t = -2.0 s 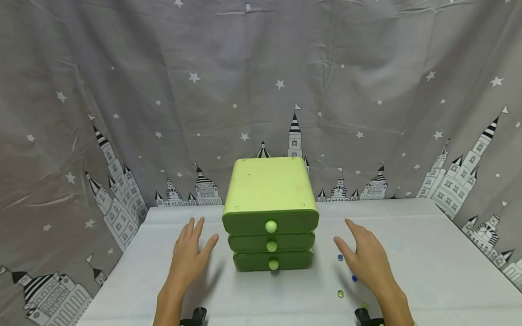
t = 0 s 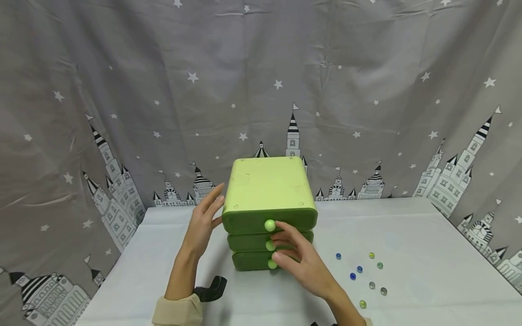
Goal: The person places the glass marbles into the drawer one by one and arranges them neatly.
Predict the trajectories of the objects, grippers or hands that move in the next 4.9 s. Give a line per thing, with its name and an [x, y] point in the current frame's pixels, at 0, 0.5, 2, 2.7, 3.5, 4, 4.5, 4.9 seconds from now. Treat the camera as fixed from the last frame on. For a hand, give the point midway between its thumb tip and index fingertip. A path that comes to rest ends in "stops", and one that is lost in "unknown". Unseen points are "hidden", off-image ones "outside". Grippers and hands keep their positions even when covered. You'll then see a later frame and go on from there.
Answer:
green top drawer with round knob: [270, 220] [270, 220] [268, 227] [269, 239] [268, 244] stops
left hand: [214, 190] [223, 186] [224, 187] unknown
right hand: [264, 235] [261, 230] [259, 238] [260, 262] [259, 271] [258, 274] [263, 281] [314, 265]

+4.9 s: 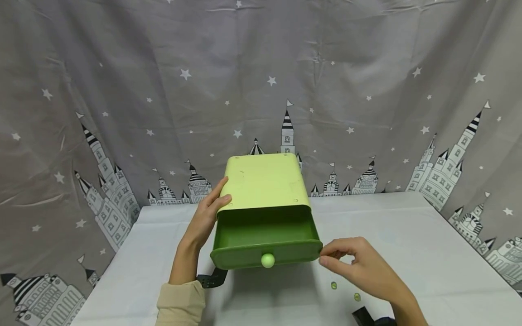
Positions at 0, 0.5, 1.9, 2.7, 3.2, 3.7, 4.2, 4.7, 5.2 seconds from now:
right hand: [308, 260] [335, 238] [352, 220] [357, 239] [357, 245] stops

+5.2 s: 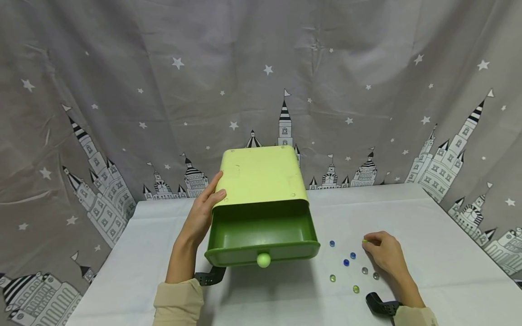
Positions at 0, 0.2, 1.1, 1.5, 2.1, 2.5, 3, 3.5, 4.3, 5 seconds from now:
yellow glass marble: [365, 241] [365, 241] [364, 237] [361, 230] [341, 217] [317, 223] [311, 220] hidden hidden hidden
right hand: [356, 241] [356, 241] [354, 238] [351, 229] [328, 217] [306, 224] [299, 222] stops

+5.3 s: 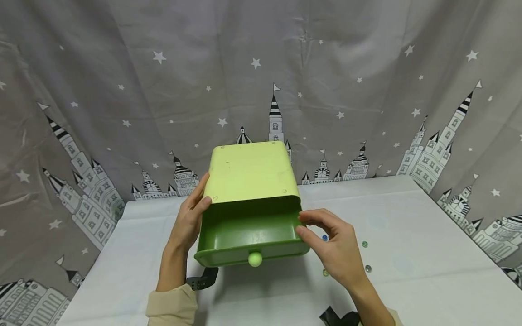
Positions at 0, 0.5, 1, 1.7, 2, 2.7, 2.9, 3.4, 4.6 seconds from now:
right hand: [288, 223] [289, 223] [289, 223] [315, 210] [325, 206] [323, 214] [316, 221] [315, 231] [315, 237]

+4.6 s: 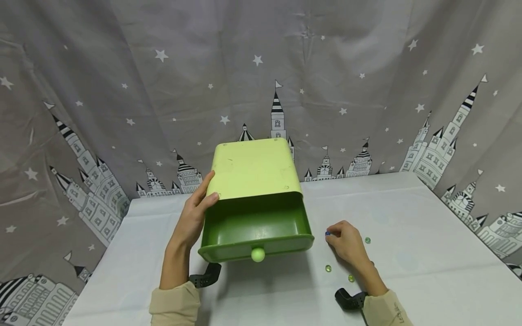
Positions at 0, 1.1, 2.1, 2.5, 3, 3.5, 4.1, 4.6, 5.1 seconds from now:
blue glass marble: [328, 234] [329, 230] [335, 206] [332, 205] [320, 212] [302, 221] [294, 222] hidden hidden
right hand: [318, 234] [318, 231] [323, 207] [321, 207] [307, 215] [288, 224] [281, 225] stops

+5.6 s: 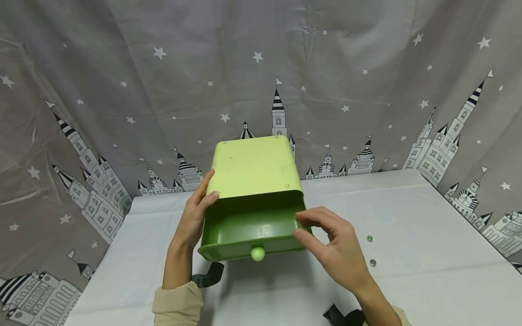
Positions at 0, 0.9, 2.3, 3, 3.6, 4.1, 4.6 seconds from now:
right hand: [285, 225] [337, 202] [357, 218] [356, 234] stops

